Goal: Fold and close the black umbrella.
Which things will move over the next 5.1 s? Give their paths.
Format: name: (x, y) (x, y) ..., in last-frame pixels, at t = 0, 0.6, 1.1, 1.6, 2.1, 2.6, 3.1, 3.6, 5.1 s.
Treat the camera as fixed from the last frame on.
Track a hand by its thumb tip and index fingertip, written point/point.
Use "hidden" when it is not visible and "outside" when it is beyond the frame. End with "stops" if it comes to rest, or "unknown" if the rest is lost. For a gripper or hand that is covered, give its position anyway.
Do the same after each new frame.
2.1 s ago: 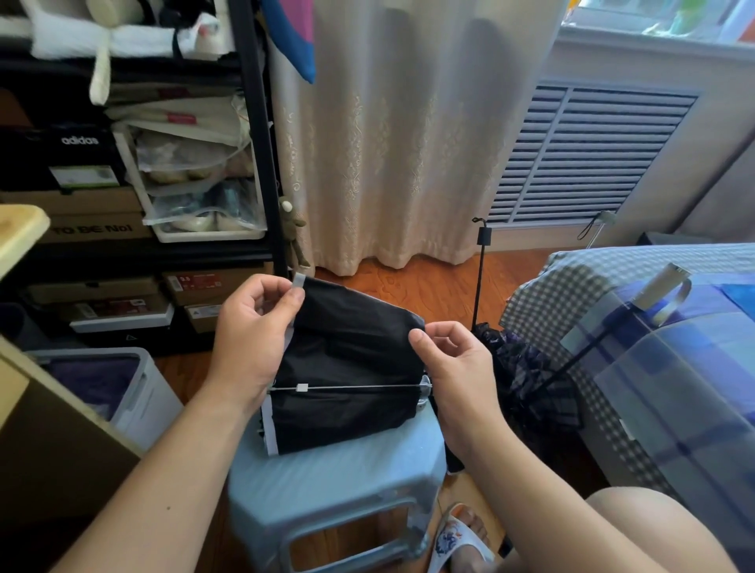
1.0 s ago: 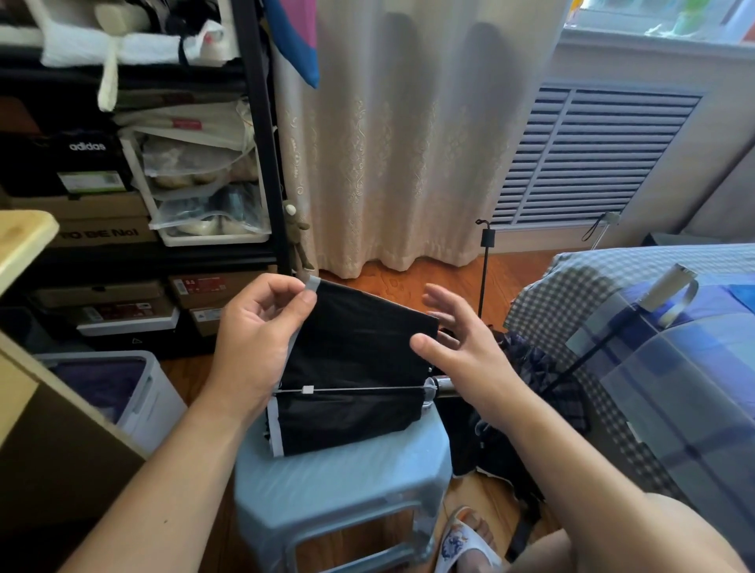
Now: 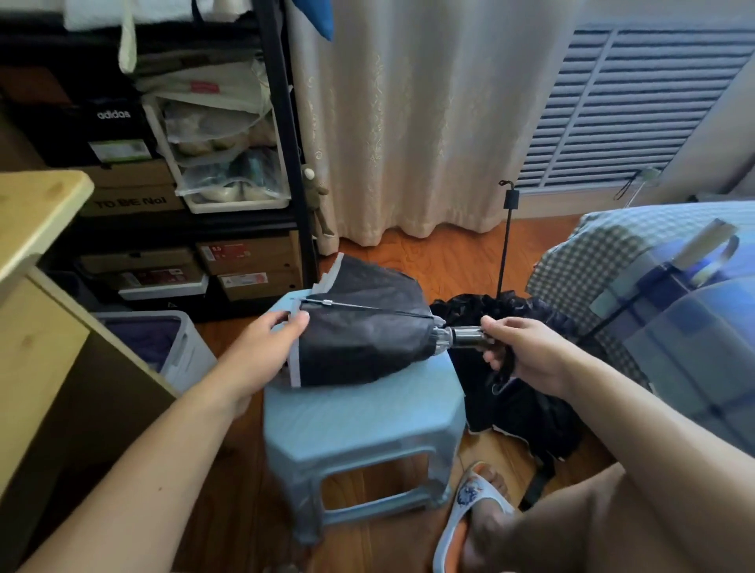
black folding umbrella with grey trim: (372, 331) (371, 355) (374, 355) (378, 361) (376, 356) (382, 362) stops
left hand: (310, 306)/(301, 310) (315, 329)/(287, 338) (332, 367)/(322, 328) (320, 287)/(341, 278) (316, 285)/(328, 263) (335, 290)/(339, 250) (325, 287)/(327, 244) (332, 281)/(333, 239) (335, 280)/(338, 238)
right hand: (481, 321)/(476, 336) (452, 331)/(447, 328) (422, 349)/(417, 329) (423, 318)/(421, 314) (425, 311)/(431, 291) (433, 315)/(448, 283) (448, 289)/(446, 264) (443, 295)/(442, 269) (450, 293)/(460, 279)

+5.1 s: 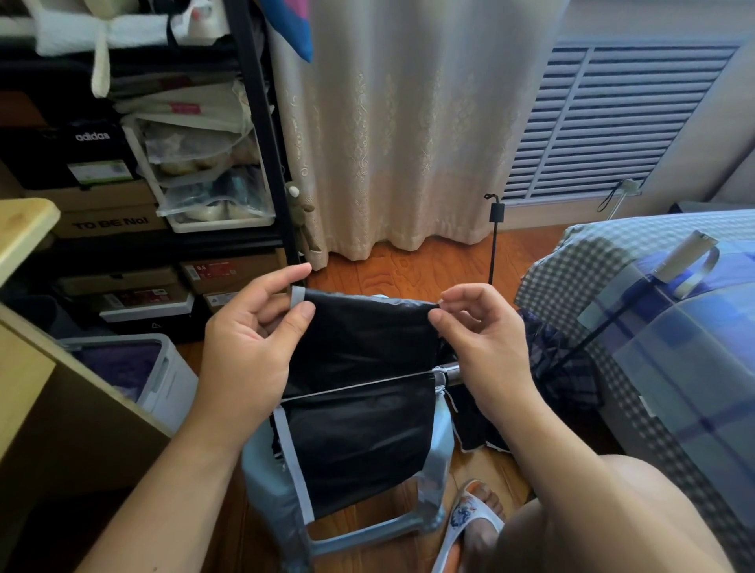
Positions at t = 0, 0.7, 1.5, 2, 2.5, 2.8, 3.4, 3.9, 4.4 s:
black folding umbrella with grey trim: (360, 390) (360, 390) (355, 377) (363, 384) (357, 396) (356, 402) (355, 397) (357, 369) (361, 377)
left hand: (309, 307)/(310, 265) (309, 307)/(307, 266) (320, 274)/(283, 232) (349, 373)/(343, 340) (284, 439)/(261, 482) (326, 469)/(320, 498) (296, 321)/(298, 325) (296, 291)/(299, 292) (297, 297)/(299, 258)
right hand: (430, 315)/(440, 301) (430, 317)/(430, 289) (414, 281)/(413, 283) (388, 310)/(386, 303) (444, 423)/(443, 435) (428, 427)/(423, 435) (407, 357)/(418, 355) (417, 336)/(418, 295) (423, 339)/(424, 299)

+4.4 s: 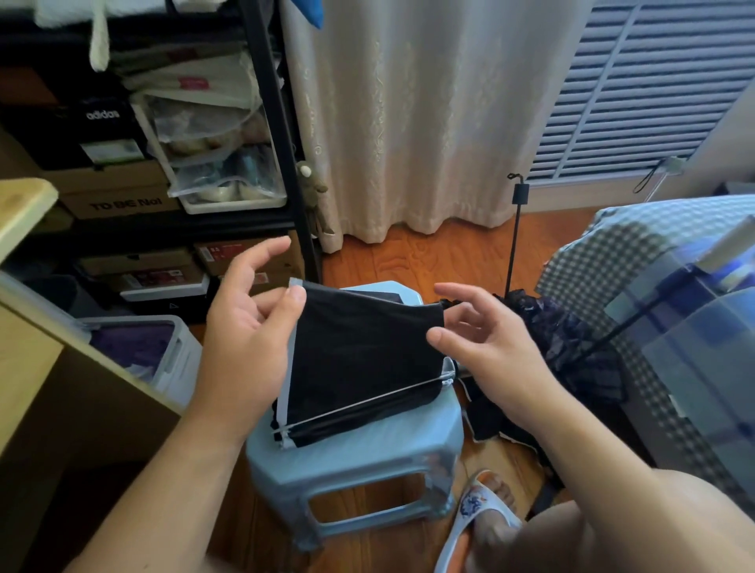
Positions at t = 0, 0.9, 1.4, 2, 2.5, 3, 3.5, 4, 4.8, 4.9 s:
black folding umbrella with grey trim: (363, 372) (363, 378) (368, 357) (365, 368) (364, 347) (361, 372) (354, 379) (354, 380) stops
left hand: (296, 286)/(296, 244) (307, 284)/(310, 286) (372, 376)/(360, 337) (308, 333)/(301, 321) (304, 330)/(296, 308) (289, 337)/(277, 330) (317, 420)/(327, 371) (292, 334)/(298, 325) (290, 310)/(285, 287) (295, 308)/(290, 285)
right hand: (432, 333)/(435, 289) (441, 313)/(439, 315) (399, 301)/(395, 301) (480, 343)/(474, 341) (490, 330)/(483, 354) (496, 317)/(502, 335) (427, 373)/(406, 356) (421, 355)/(409, 347) (397, 347)/(396, 333) (393, 342)/(398, 329)

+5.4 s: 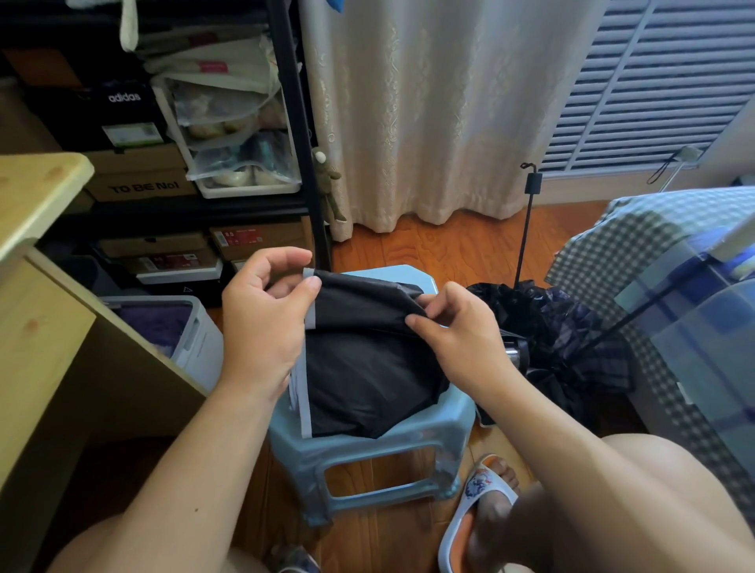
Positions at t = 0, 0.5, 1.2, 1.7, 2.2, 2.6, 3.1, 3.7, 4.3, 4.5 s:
left hand: (316, 279)/(310, 254) (319, 275)/(306, 250) (330, 275)/(309, 237) (328, 274)/(329, 240) (325, 269)/(331, 228) (321, 264)/(333, 236) (319, 272)/(322, 241) (324, 309)/(337, 278) stops
right hand: (410, 321)/(429, 322) (423, 306)/(441, 294) (430, 300)/(440, 286) (426, 300)/(434, 274) (432, 298)/(435, 267) (437, 288)/(434, 268) (438, 297)/(445, 267) (437, 289)/(430, 271) (483, 259)/(457, 260) (451, 282)/(443, 268)

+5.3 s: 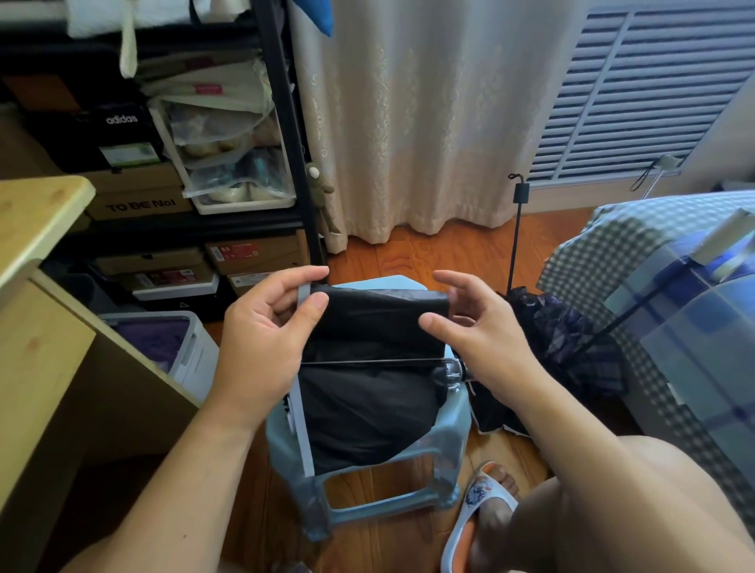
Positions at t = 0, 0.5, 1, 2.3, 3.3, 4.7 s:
left hand: (321, 297)/(327, 267) (345, 291)/(332, 242) (326, 277)/(337, 249) (326, 262)/(306, 216) (333, 275)/(329, 235) (313, 450)/(332, 448)
right hand: (421, 318)/(430, 275) (432, 301)/(433, 296) (424, 314)/(433, 277) (437, 286)/(433, 284) (437, 288)/(426, 283) (453, 402)/(444, 419)

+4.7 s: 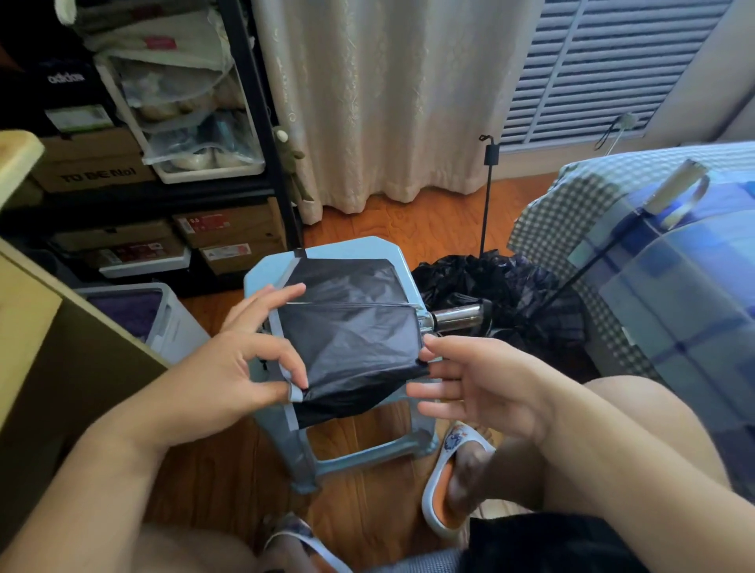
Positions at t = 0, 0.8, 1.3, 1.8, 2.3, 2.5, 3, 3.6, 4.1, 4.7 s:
left hand: (292, 393)/(309, 387) (290, 369)/(302, 373) (316, 201)/(313, 205) (342, 329)/(335, 288) (341, 337)/(340, 296) (341, 337)/(340, 296) (341, 339)/(339, 299) (296, 219)/(275, 209) (290, 229)/(297, 248) (297, 228)/(304, 189)
right hand: (423, 343)/(414, 359) (415, 352)/(409, 354) (396, 271)/(397, 243) (376, 255)/(382, 254) (382, 260)/(389, 256) (381, 263)/(389, 263) (379, 255)/(378, 266) (395, 238)/(397, 243) (400, 232)/(396, 236) (404, 243)/(403, 220)

